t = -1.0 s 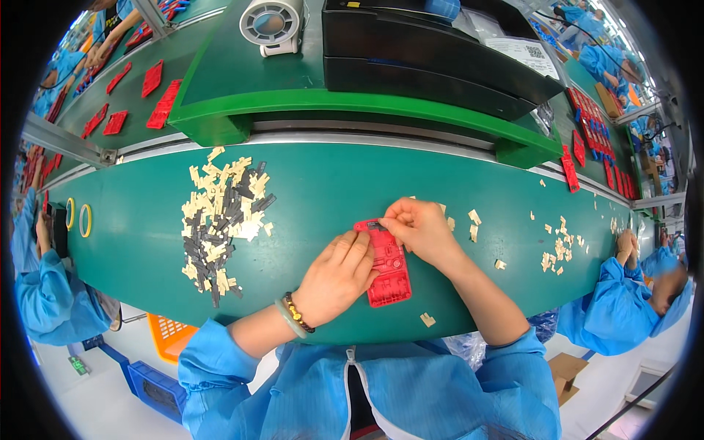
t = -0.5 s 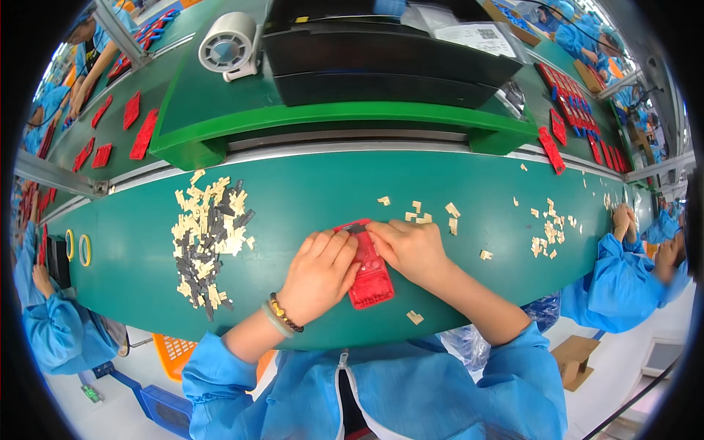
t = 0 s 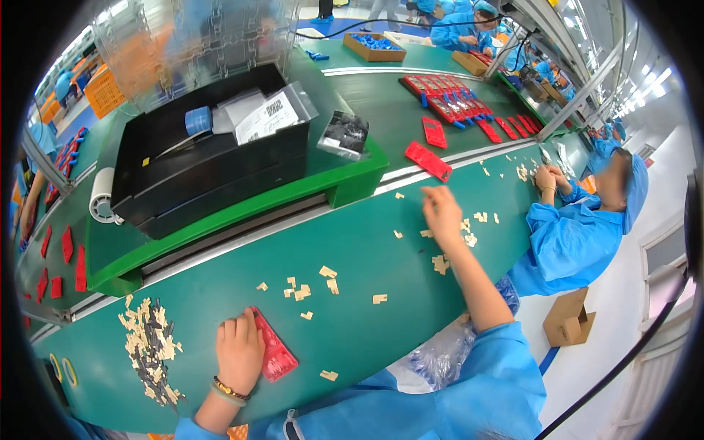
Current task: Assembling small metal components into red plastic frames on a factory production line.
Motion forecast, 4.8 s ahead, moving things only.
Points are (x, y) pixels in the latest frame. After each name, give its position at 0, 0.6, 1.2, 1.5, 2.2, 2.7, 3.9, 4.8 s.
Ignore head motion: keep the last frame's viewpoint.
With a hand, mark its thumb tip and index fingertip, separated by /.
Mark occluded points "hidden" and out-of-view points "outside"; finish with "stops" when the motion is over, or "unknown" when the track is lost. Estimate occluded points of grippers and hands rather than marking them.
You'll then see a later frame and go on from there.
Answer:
red plastic frame: (271, 346) (190, 254) (160, 262) stops
red plastic frame: (428, 161) (419, 162) (436, 135) (429, 145) (245, 357) (254, 360) stops
small black piece with cream backing: hidden hidden hidden hidden hidden (243, 345) (255, 321) (270, 350)
bunch of cream paper scraps: (310, 286) (310, 286) (310, 286) (310, 286) (310, 286) (352, 267) (440, 246) (440, 246)
left hand: (259, 333)/(248, 309) (181, 266)/(185, 244) (172, 351)/(154, 334) (149, 350)/(146, 348) (139, 342)/(137, 330) (237, 371)/(239, 367) (253, 329)/(253, 326) (264, 358)/(261, 349)
right hand: (426, 202)/(424, 190) (441, 178)/(440, 162) (430, 153)/(430, 138) (431, 156)/(430, 149) (286, 414)/(259, 395) (312, 291)/(299, 253) (254, 313)/(251, 304) (301, 324)/(295, 310)

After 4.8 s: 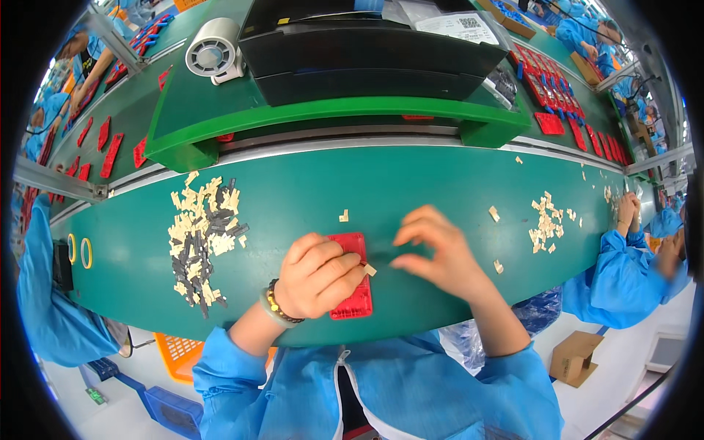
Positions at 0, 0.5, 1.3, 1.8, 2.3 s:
small black piece with cream backing: (368, 269) (366, 265) (350, 239) (347, 240) (353, 238)
left hand: (355, 278)/(359, 265) (354, 271)/(358, 258) (349, 286)/(347, 258) (349, 286)/(347, 259) (355, 276)/(352, 243)
right hand: (404, 250)/(408, 233) (372, 273)/(381, 265) (355, 234)/(357, 236) (354, 237)/(358, 239) (376, 251)/(369, 236)

